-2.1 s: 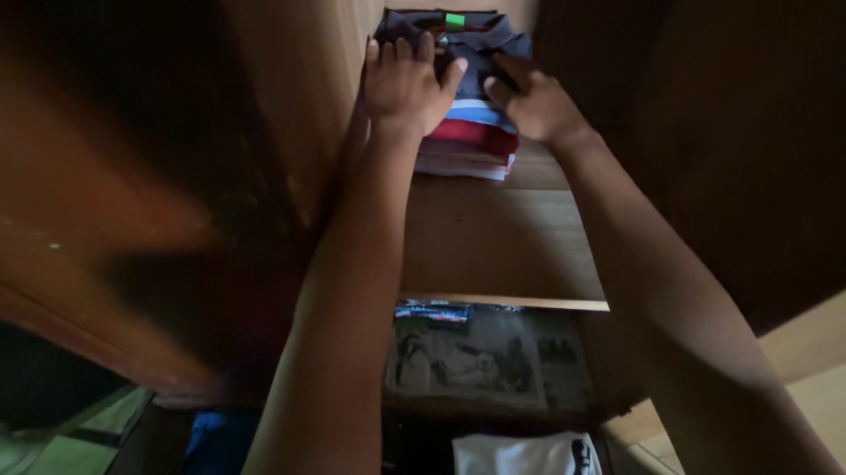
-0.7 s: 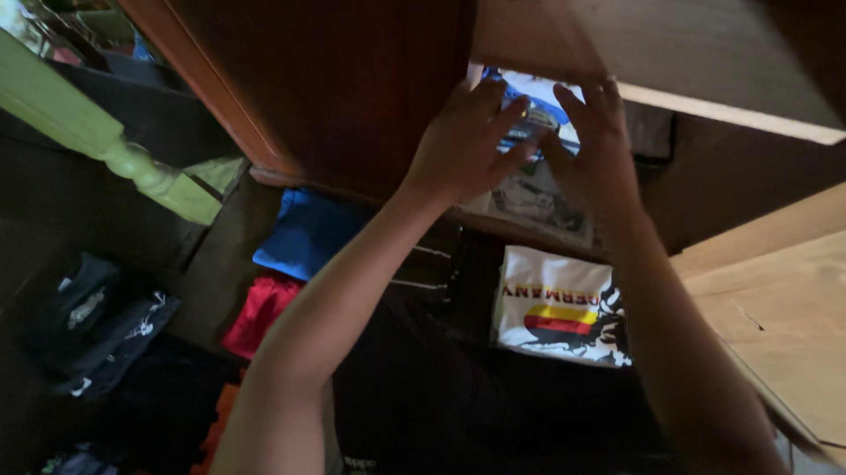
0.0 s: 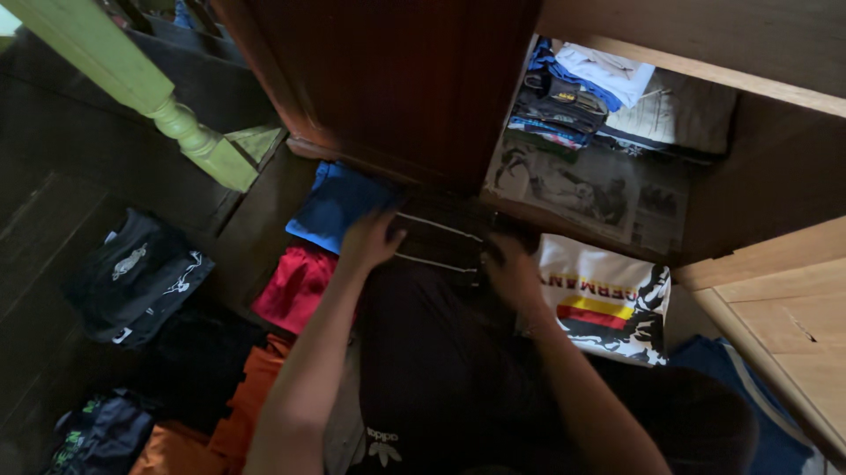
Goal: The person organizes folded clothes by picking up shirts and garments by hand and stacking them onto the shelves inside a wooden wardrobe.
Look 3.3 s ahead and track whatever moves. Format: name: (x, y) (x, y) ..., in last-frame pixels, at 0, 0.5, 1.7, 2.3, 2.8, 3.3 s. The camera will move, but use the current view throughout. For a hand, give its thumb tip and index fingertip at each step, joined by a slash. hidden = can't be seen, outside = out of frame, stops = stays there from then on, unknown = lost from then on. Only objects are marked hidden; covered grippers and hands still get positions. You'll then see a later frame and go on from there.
dark brown folded shirt with white stripes: (438, 241) (438, 240) (441, 251) (467, 245) (570, 199) (688, 64)
left hand: (402, 232)/(395, 207) (407, 255)/(395, 252) (405, 242)/(408, 244) (420, 244)/(425, 201) (493, 190)/(519, 119) (573, 41)/outside
right hand: (485, 255)/(491, 234) (464, 275)/(481, 261) (476, 270)/(472, 260) (526, 285)/(538, 225) (653, 247)/(668, 173) (807, 113)/(833, 24)

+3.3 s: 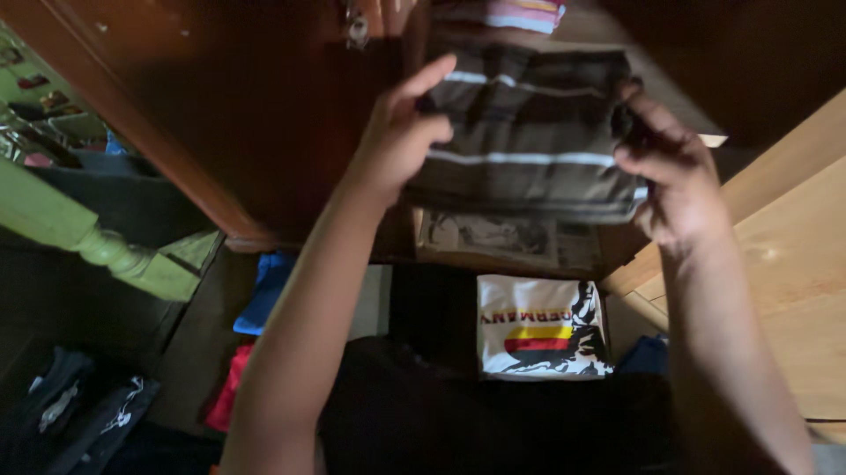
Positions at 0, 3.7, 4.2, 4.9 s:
dark brown folded shirt with white stripes: (531, 135) outside outside hidden
left hand: (446, 129)/(456, 56) outside outside (482, 219)/(469, 182)
right hand: (623, 157)/(624, 92) outside outside (535, 199)/(551, 158)

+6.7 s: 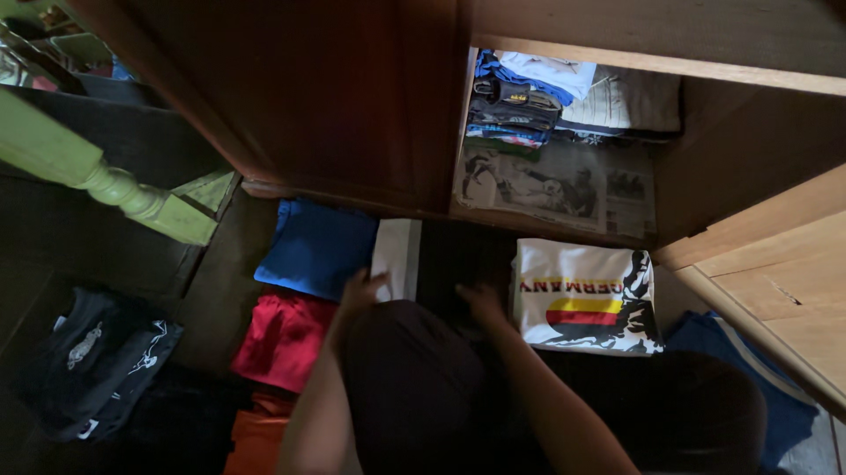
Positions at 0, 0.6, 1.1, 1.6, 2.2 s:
black, grey and white color-block folded shirt: (436, 267) (432, 257) (461, 266) (549, 301) (795, 102)
left hand: (394, 290)/(386, 271) (385, 269)/(378, 233) (407, 267)/(400, 211) (460, 286)/(445, 203) (538, 123)/outside
right hand: (455, 283)/(465, 279) (473, 283)/(498, 234) (516, 302)/(524, 226) (601, 320)/(615, 237) outside

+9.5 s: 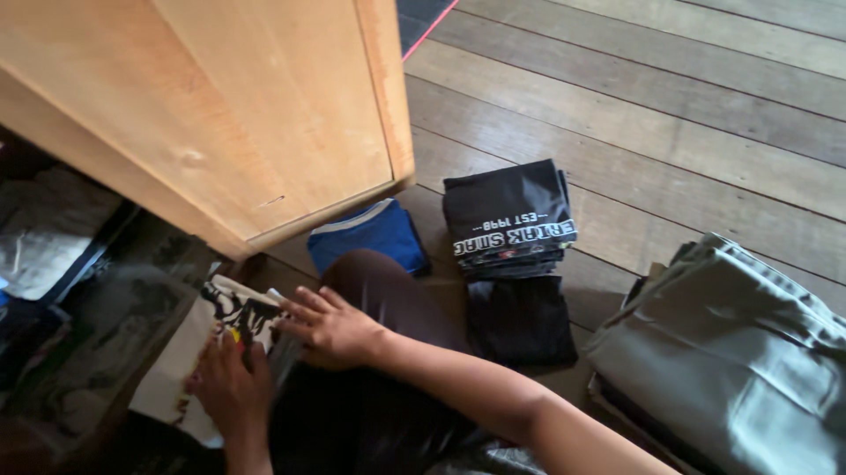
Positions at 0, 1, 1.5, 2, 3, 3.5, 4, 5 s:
black folded T-shirt with white EST 1998 lettering: (509, 211) (509, 211) (519, 200) (513, 206) (486, 237) (365, 269) (209, 319) outside
left hand: (262, 343)/(230, 330) (506, 294)/(502, 267) (486, 244)/(504, 244) (461, 216)/(482, 223) (438, 257)/(449, 238) (326, 311)/(328, 283) (164, 397)/(142, 341) outside
right hand: (305, 355)/(280, 323) (515, 254)/(513, 220) (519, 246)/(519, 214) (529, 253)/(522, 225) (557, 238)/(535, 236) (439, 244)/(424, 226) (310, 255)/(299, 249) outside

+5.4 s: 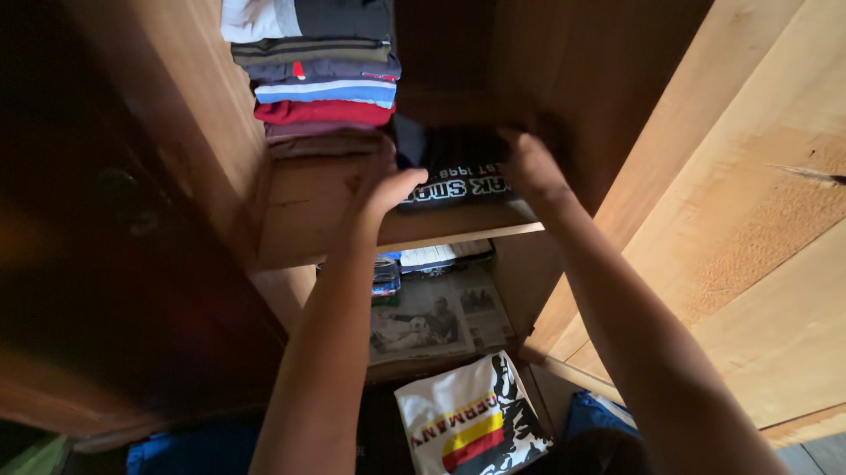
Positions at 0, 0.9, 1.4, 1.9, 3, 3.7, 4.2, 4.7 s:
black folded T-shirt with white EST 1998 lettering: (457, 164) (479, 150) (475, 128) (469, 111) stops
left hand: (424, 173)/(386, 128) (411, 163)/(395, 155) (409, 170)/(399, 160) stops
right hand: (503, 160)/(500, 117) (447, 190)/(464, 148) (446, 161)/(458, 122) (445, 142)/(455, 106) (443, 137)/(452, 102) (442, 140)/(450, 104) stops

